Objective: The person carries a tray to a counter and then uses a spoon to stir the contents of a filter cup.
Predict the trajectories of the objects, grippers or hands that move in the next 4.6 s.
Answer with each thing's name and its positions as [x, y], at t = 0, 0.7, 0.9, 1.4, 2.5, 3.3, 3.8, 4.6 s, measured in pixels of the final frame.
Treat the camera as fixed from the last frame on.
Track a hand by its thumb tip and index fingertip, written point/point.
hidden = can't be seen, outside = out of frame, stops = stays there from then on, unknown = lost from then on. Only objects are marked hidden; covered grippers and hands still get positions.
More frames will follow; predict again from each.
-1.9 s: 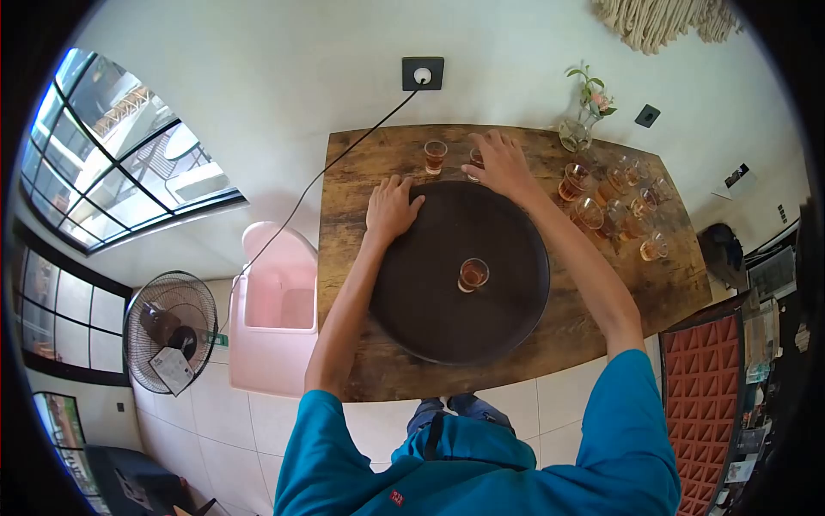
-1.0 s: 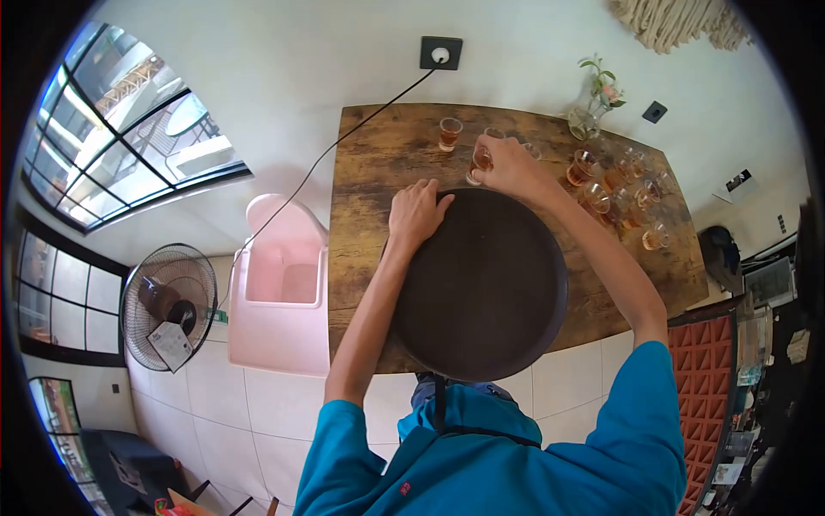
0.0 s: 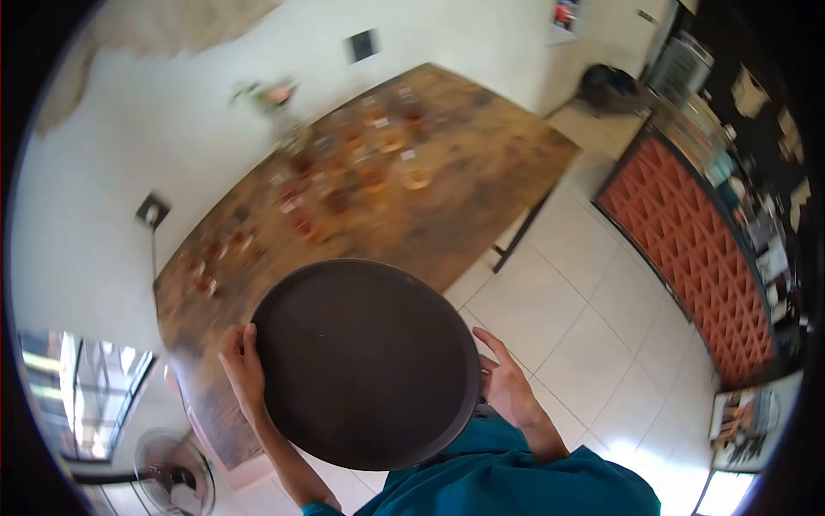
round dark serving tray: [365, 364] [648, 155] [649, 161] [632, 126] [631, 64] [660, 72] [677, 97] [681, 123]
left hand: [249, 326]/[254, 344] [610, 93]/[603, 91] [624, 110]/[619, 110] [611, 92]/[607, 89] [617, 47]/[615, 48] [649, 57]/[650, 59] [679, 93]/[686, 101] [694, 131]/[698, 134]
right hand: [485, 366]/[476, 329] [700, 155]/[701, 144] [694, 162]/[696, 155] [665, 140]/[666, 144] [648, 71]/[648, 75] [670, 77]/[671, 82] [669, 87]/[669, 92] [668, 111]/[666, 109]

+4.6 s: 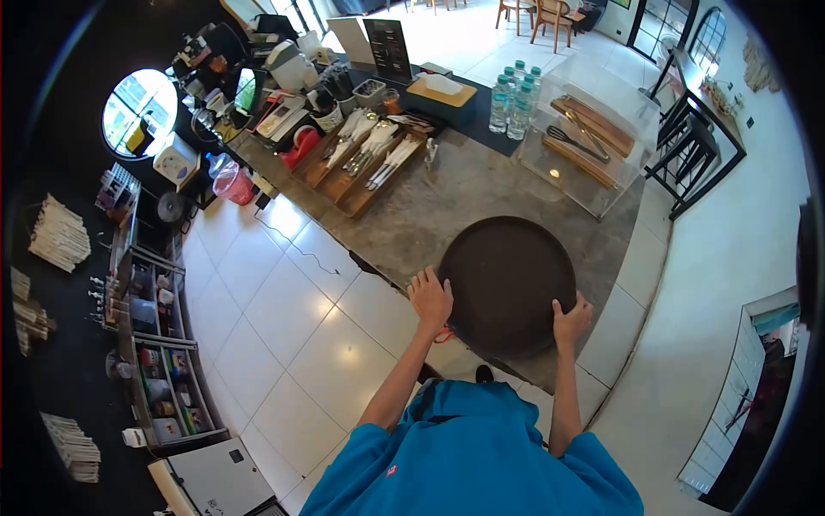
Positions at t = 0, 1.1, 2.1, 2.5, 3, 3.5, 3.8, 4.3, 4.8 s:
round dark serving tray: [507, 286] hidden [495, 272] stops
left hand: [445, 280]/[433, 271] [169, 369]/[180, 364] [135, 215]/[140, 216] [155, 173]/[159, 176] [174, 135]/[177, 136] [200, 104]/[202, 103] [203, 101]/[205, 101] [208, 113]/[212, 113] [212, 114]/[220, 109]
right hand: [554, 305]/[575, 293] [183, 331]/[183, 331] [146, 203]/[148, 203] [167, 165]/[168, 166] [182, 124]/[183, 124] [211, 86]/[214, 85] [243, 83]/[250, 82] [232, 78]/[235, 77] [240, 78]/[243, 80]

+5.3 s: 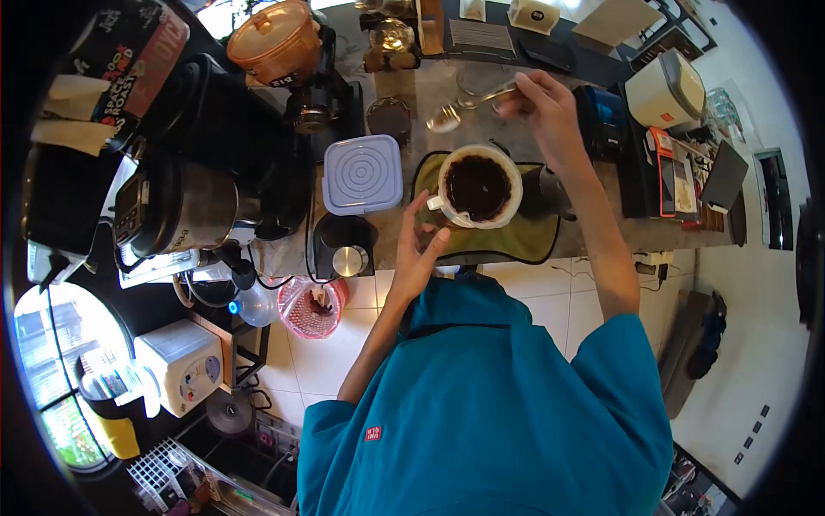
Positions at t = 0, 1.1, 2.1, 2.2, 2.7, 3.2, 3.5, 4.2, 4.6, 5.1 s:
metal spoon: [474, 103] [515, 175] [510, 176] [511, 176] [524, 173] [520, 179] [513, 180] [530, 175] [517, 169] [501, 163]
left hand: [448, 231]/[424, 194] [432, 200]/[443, 205] [434, 200]/[443, 212] [433, 200]/[443, 211] [433, 198]/[442, 214] [432, 200]/[442, 210] stops
right hand: [522, 75]/[515, 86] [558, 158]/[549, 167] [528, 163]/[529, 173] [530, 163]/[529, 173] [568, 157]/[563, 169] [549, 166]/[544, 177] [540, 167]/[535, 179] [581, 164]/[571, 175] [536, 156]/[536, 162] [512, 143]/[515, 155]

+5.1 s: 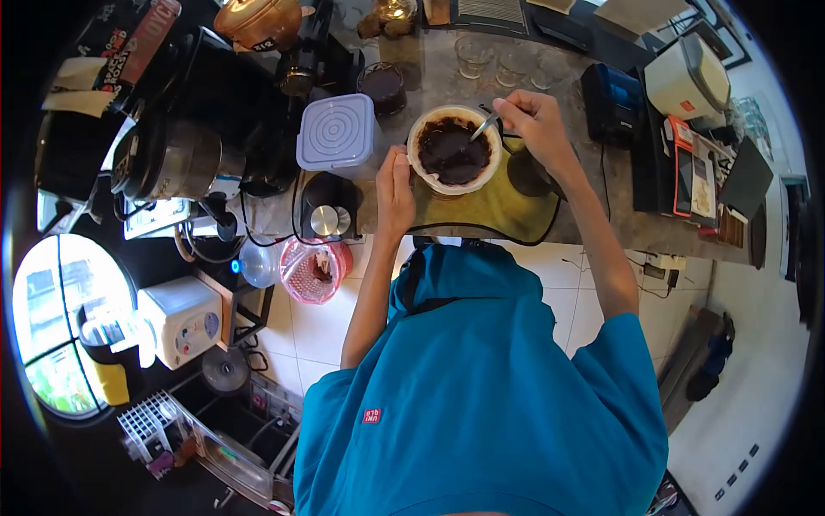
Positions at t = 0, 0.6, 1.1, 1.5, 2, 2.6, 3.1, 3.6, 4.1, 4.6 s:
metal spoon: [483, 126] [478, 124] [484, 111] [419, 59] [393, 62] [393, 62] [393, 62] [393, 62] [393, 62] hidden
left hand: [400, 155]/[415, 167] [397, 155]/[415, 163] [397, 153]/[409, 151] [401, 162]/[410, 154] [396, 173]/[404, 143] [447, 204]/[412, 146] [451, 202]/[412, 144] [450, 202]/[407, 146] [411, 174]/[406, 146] [403, 163]/[409, 164]
right hand: [496, 105]/[500, 119] [506, 95]/[505, 97] [509, 75]/[510, 85] [453, 27]/[449, 39] [420, 58]/[426, 62] [668, 168]/[690, 168] [674, 170]/[690, 171] [673, 170]/[699, 173] [468, 63]/[473, 46] [387, 74]/[391, 72]

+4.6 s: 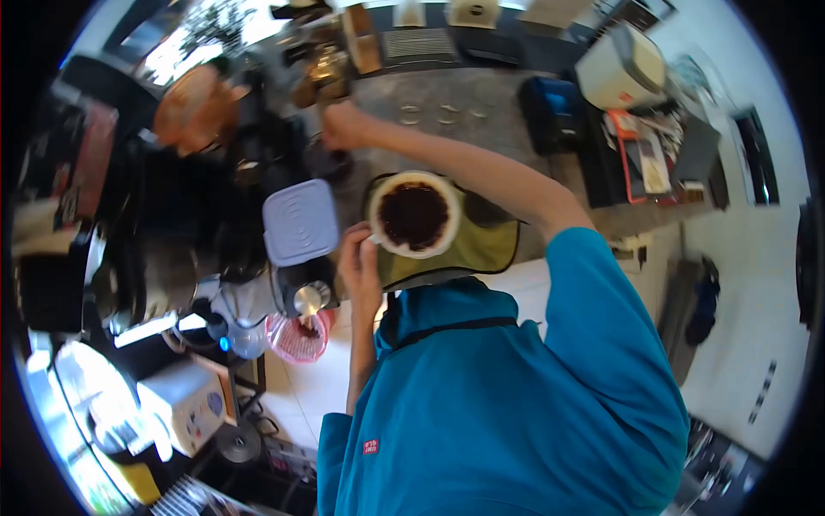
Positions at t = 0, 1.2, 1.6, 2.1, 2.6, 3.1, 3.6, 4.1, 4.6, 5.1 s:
metal spoon: hidden [338, 127] [389, 127] [435, 192] [443, 190] [437, 204] [426, 195] [440, 199] [444, 196] [443, 193]
right hand: [332, 142]/[334, 138] [362, 106]/[357, 101] [439, 92]/[427, 87] [440, 188]/[440, 177] [456, 165]/[464, 175] [464, 172]/[476, 179] [435, 198]/[446, 192] [460, 175]/[466, 184] [483, 165]/[484, 180] [443, 174]/[454, 177]

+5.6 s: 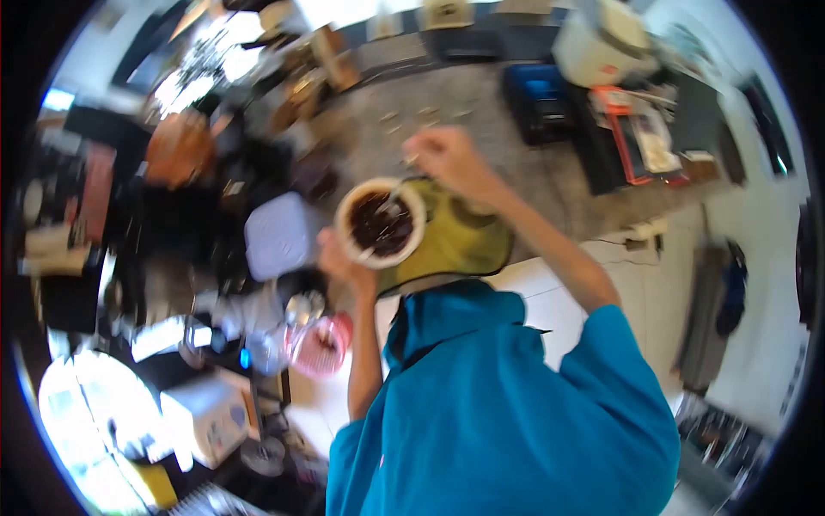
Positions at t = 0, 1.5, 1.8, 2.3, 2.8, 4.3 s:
metal spoon: [397, 190] [384, 163] [371, 166] [372, 177] [385, 168] [386, 168]
white coffee filter cup: [380, 222] [374, 202] [374, 209] stops
left hand: [347, 227]/[353, 234] [304, 216]/[338, 222] [306, 220]/[344, 231] [300, 229]/[340, 236] [298, 229]/[340, 240] [300, 225]/[341, 234]
right hand: [408, 150]/[412, 156] [384, 121]/[402, 137] [376, 105]/[396, 125] [367, 152]/[388, 144] [381, 139]/[400, 151] [391, 115]/[409, 136]

